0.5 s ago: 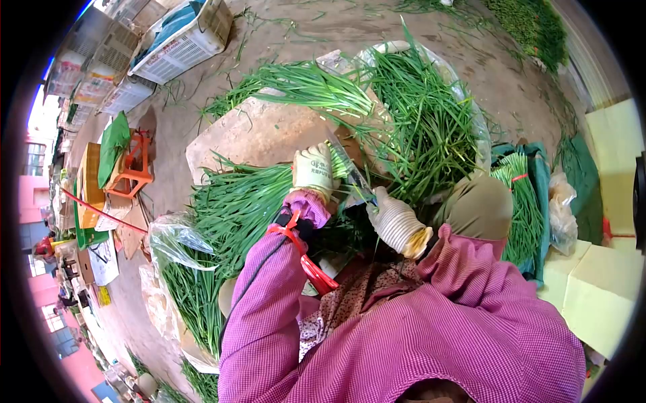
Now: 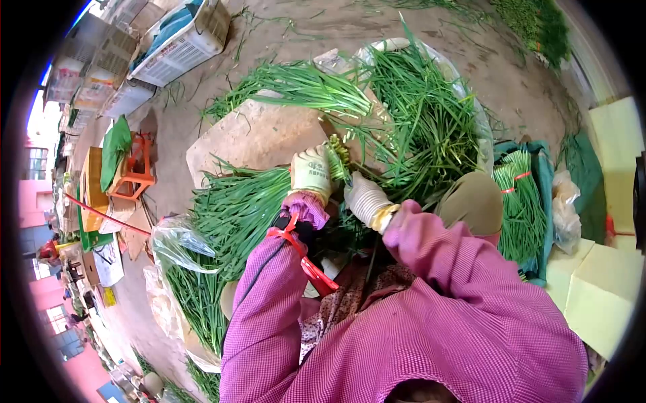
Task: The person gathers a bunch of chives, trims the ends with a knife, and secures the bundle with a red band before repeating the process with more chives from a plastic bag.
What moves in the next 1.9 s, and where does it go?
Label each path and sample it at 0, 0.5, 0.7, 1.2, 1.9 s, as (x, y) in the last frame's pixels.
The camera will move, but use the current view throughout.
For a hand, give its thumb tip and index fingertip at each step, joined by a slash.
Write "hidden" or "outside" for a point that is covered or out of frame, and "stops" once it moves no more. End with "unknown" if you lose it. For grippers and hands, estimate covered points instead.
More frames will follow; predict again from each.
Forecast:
chive bundle with red band: (268, 187) (266, 194) (263, 193) (259, 216) (316, 286)
broad-bladed knife: (341, 165) (412, 132) (423, 123) (468, 146) hidden
left hand: (334, 180)/(318, 149) (328, 201)/(301, 147) (319, 193)/(300, 147) (279, 239)/(233, 148) (250, 285)/(283, 218)
right hand: (344, 189)/(354, 184) (417, 172)/(426, 171) (418, 156)/(436, 146) (371, 122)/(357, 84) (307, 146)/(309, 116)

